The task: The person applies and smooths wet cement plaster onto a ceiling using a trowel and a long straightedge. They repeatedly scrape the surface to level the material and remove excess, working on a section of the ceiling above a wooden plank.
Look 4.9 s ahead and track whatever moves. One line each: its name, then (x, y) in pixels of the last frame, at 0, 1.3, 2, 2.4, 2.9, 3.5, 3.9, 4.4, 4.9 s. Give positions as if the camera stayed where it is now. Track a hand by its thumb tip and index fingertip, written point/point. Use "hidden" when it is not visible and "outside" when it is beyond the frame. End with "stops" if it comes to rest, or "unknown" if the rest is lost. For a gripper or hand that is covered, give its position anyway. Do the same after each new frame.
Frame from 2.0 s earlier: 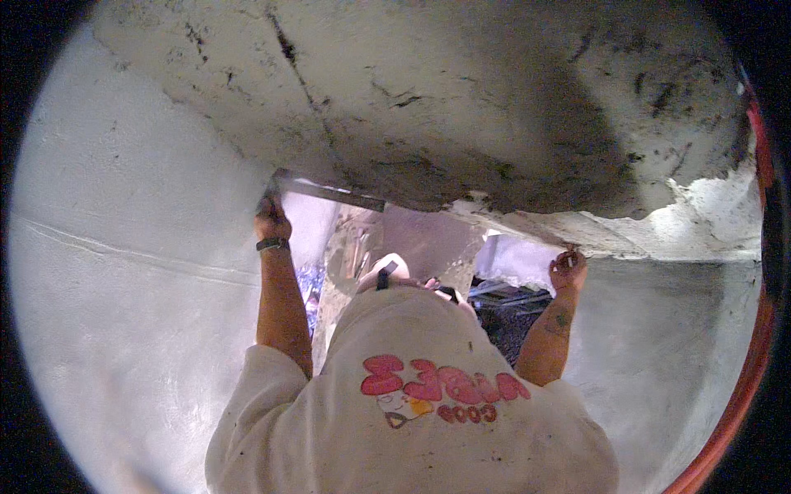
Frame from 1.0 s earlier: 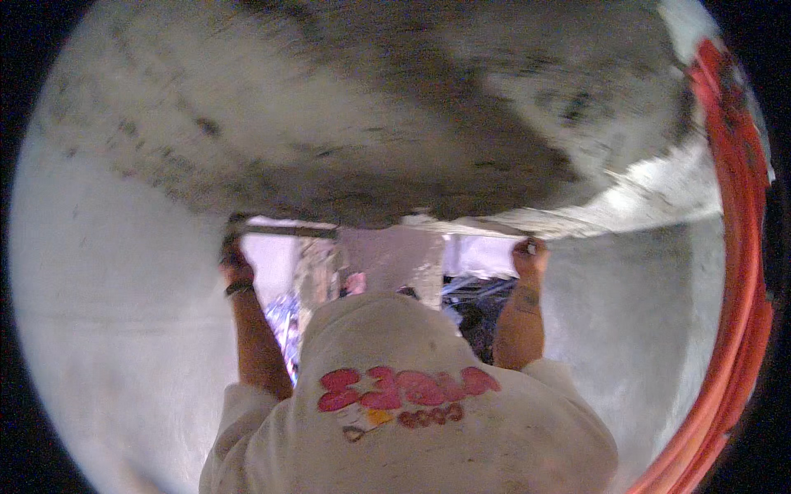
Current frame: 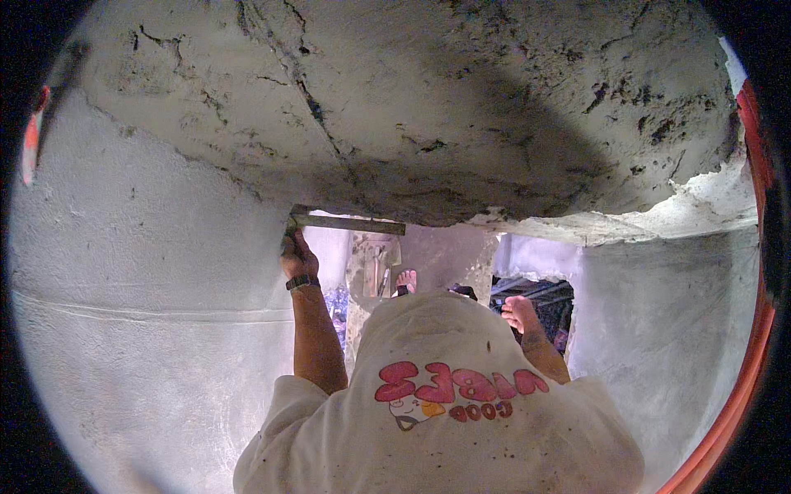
right hand: (508, 300)/(507, 302) (505, 290)/(501, 289) (503, 292)/(501, 291) (503, 290)/(499, 287) (500, 284)/(498, 284) (495, 300)/(492, 296) (481, 277)/(479, 274) (491, 299)/(489, 295) (487, 300)/(484, 293)

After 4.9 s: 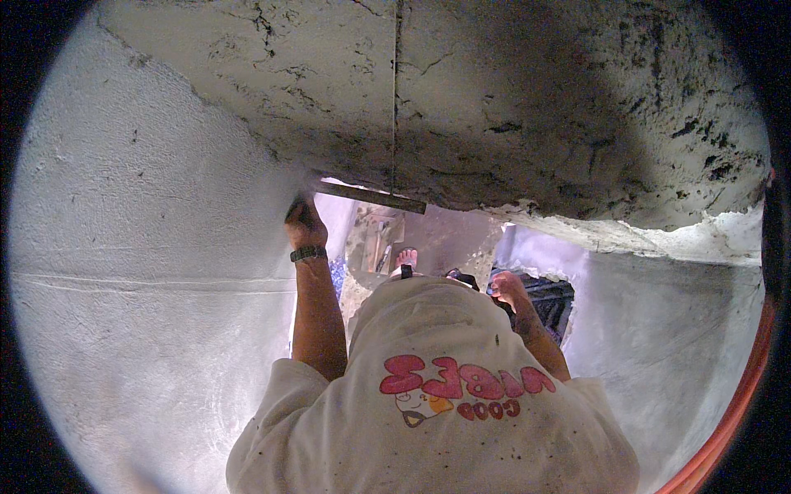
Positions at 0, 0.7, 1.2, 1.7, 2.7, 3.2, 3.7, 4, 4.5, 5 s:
L-shaped metal try square: (357, 194) (357, 194) (363, 193) (360, 194) (346, 196) (342, 194) stops
left hand: (310, 199)/(311, 193) (312, 198)/(309, 195) (317, 199)/(314, 199) (316, 200)/(313, 198) (303, 205)/(299, 202) (300, 199)/(301, 190) (303, 198)/(298, 188) (301, 198)/(300, 188) (299, 200)/(295, 197) (295, 197)/(294, 187)
right hand: (491, 290)/(488, 282) (501, 278)/(496, 278) (509, 278)/(507, 276) (506, 276)/(503, 275) (598, 243)/(594, 243) (598, 244)/(593, 242) (601, 248)/(593, 243) (601, 258)/(596, 250) (611, 250)/(602, 246) (609, 247)/(597, 250)

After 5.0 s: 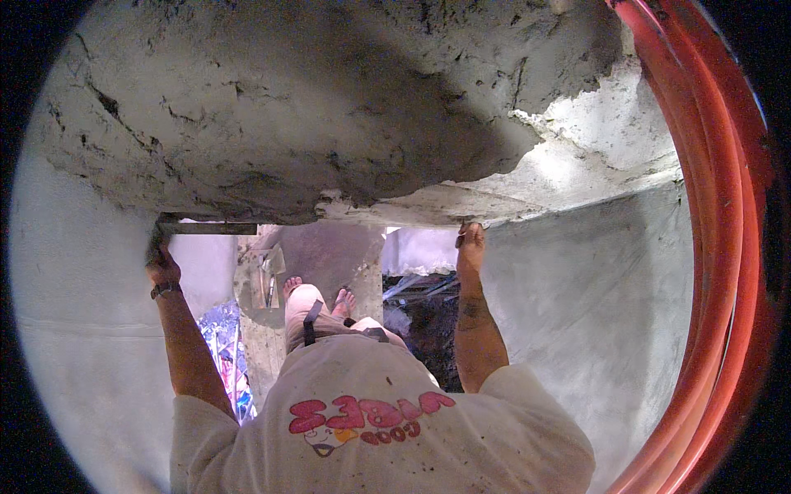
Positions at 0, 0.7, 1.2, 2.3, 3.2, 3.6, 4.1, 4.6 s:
right hand: (475, 222)/(463, 229) (485, 232)/(482, 231) (471, 227)/(468, 227) (476, 218)/(470, 217) (475, 223)/(472, 221) (476, 221)/(474, 217) (409, 265)/(403, 269) (379, 267)/(375, 267)

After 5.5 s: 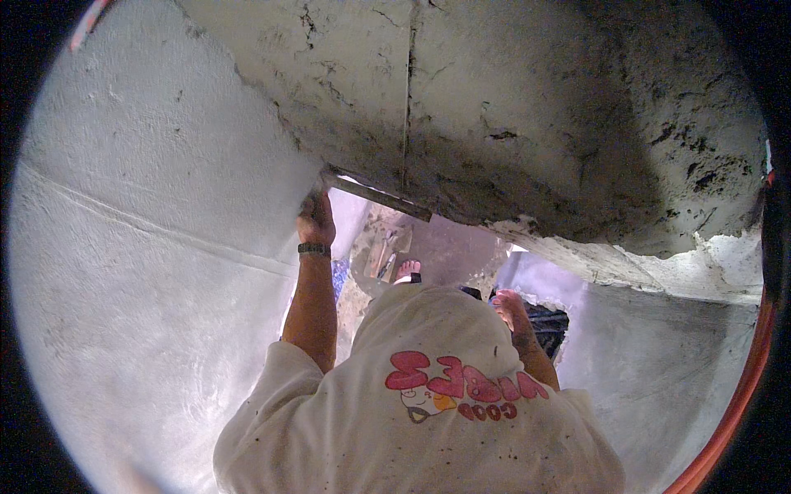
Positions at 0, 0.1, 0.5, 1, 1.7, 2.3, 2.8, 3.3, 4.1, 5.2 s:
L-shaped metal try square: (367, 194) (361, 193) (365, 195) (368, 194) (399, 239) (507, 312) (547, 325) (559, 273) (564, 260) (565, 254)
left hand: (309, 197)/(312, 187) (311, 196)/(314, 186) (316, 194)/(319, 188) (319, 193)/(323, 187) (337, 254)/(344, 252) (478, 296)/(477, 290) (541, 332)/(539, 318) (521, 275)/(520, 271) (538, 254)/(536, 249) (532, 243)/(534, 236)
right hand: (501, 289)/(500, 296) (501, 289)/(501, 295) (497, 287)/(493, 289) (431, 216)/(426, 223) (458, 258)/(454, 255) (513, 351)/(516, 346) (560, 342)/(562, 337) (610, 311)/(617, 301) (595, 281)/(603, 274) (586, 277)/(597, 267)

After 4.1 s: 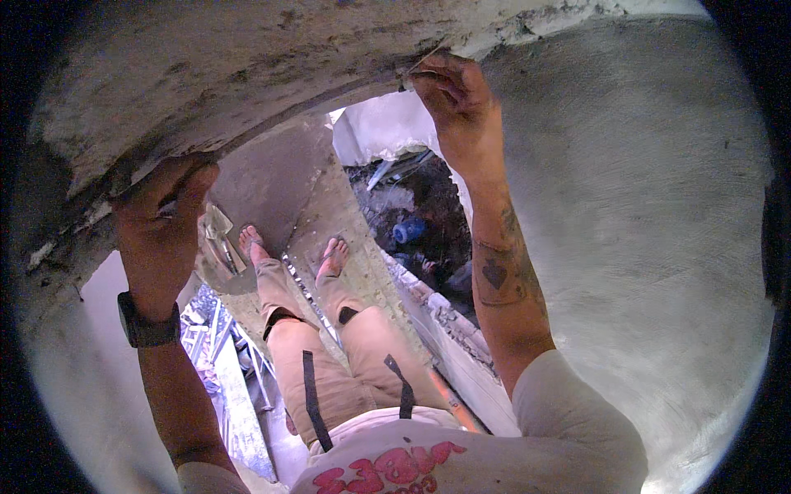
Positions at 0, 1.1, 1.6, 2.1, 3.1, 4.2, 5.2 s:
L-shaped metal try square: (287, 116) (283, 102) (280, 98) (299, 102) (372, 37) outside (205, 218)
left hand: (206, 175)/(203, 167) (189, 166)/(183, 151) (187, 170)/(177, 158) (197, 163)/(192, 148) (399, 16)/outside outside (116, 322)/(107, 340)
right hand: (419, 86)/(425, 62) (392, 92)/(400, 60) (390, 90)/(397, 55) (391, 98)/(413, 63) (410, 83)/(399, 85) (400, 79)/(391, 79) (421, 145)/(416, 121)

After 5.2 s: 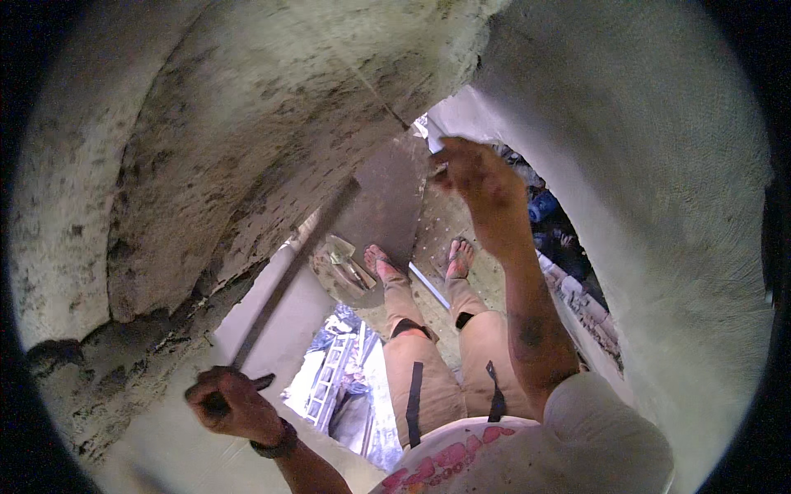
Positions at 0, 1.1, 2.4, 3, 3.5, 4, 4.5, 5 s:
L-shaped metal try square: (284, 284) (370, 151) (367, 154) (365, 150) (409, 189) (415, 200) (406, 119) (380, 124)
left hand: (225, 368)/(222, 379) (359, 174)/(358, 163) (360, 182)/(362, 167) (357, 179)/(360, 164) (398, 211)/(396, 209) (370, 200)/(357, 175) (383, 168)/(368, 142) (375, 152)/(375, 140)
right hand: (450, 172)/(442, 143) (421, 98)/(421, 80) (413, 100)/(416, 88) (415, 104)/(422, 95) (447, 140)/(443, 122) (417, 123)/(406, 106) (419, 116)/(412, 108) (397, 96)/(381, 89)

